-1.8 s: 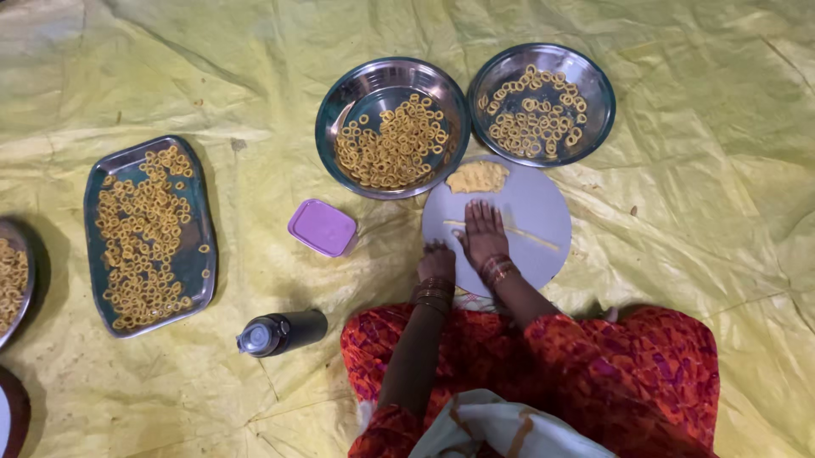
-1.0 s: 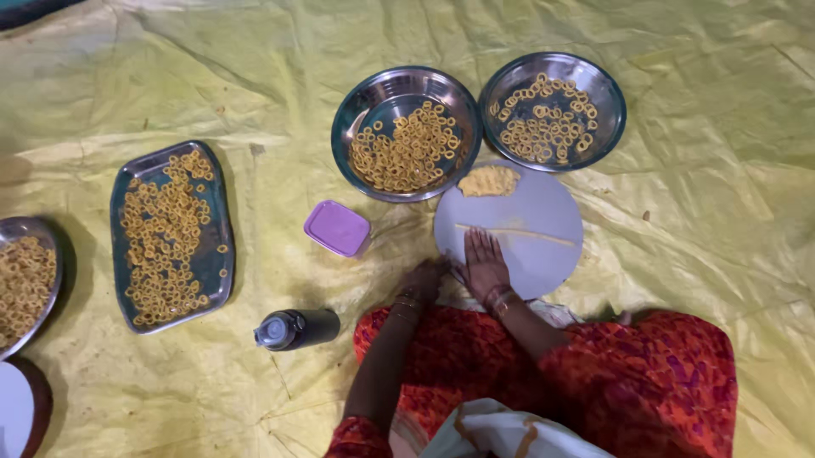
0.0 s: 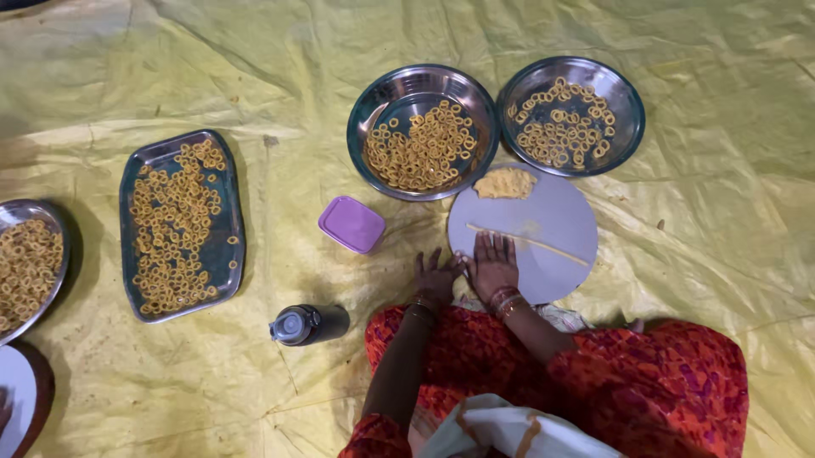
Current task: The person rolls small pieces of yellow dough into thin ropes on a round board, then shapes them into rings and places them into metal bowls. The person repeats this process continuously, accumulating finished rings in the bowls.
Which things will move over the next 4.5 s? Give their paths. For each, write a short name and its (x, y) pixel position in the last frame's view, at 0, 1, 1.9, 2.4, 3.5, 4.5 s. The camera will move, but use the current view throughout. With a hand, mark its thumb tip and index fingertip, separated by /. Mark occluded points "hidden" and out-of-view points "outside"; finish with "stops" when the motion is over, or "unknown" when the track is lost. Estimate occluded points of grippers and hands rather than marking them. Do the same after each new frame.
right hand: (468, 261)/(481, 235) (454, 229)/(465, 202) (464, 250)/(463, 227) (563, 259)/(560, 255) (472, 246)/(486, 219) (469, 250)/(475, 223)

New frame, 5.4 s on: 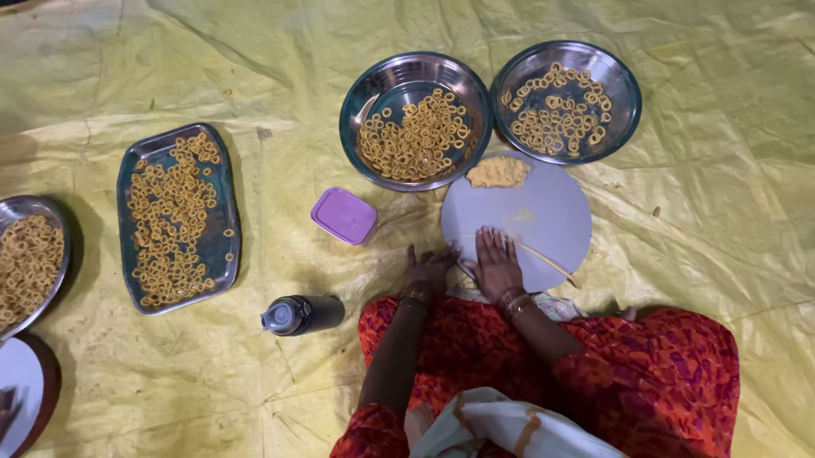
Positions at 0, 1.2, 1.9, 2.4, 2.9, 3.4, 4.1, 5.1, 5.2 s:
thin yellow dough rope: (522, 246) (523, 247) (516, 245) (521, 246) (527, 240) (524, 232) (522, 238) (523, 228) (523, 231)
right hand: (468, 261)/(481, 229) (470, 247)/(486, 214) (492, 235)/(512, 202) (555, 280)/(582, 267) (555, 188)/(568, 186) (477, 233)/(504, 202) (466, 264)/(490, 228) (475, 247)/(500, 215) (474, 250)/(499, 216)

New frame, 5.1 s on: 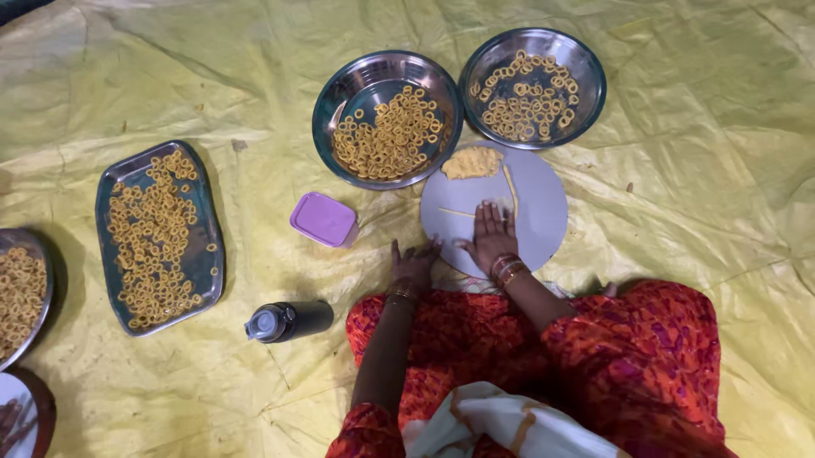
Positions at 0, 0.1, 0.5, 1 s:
left hand: (442, 277)/(441, 242) (436, 276)/(441, 241) (422, 264)/(437, 243) (431, 268)/(435, 244)

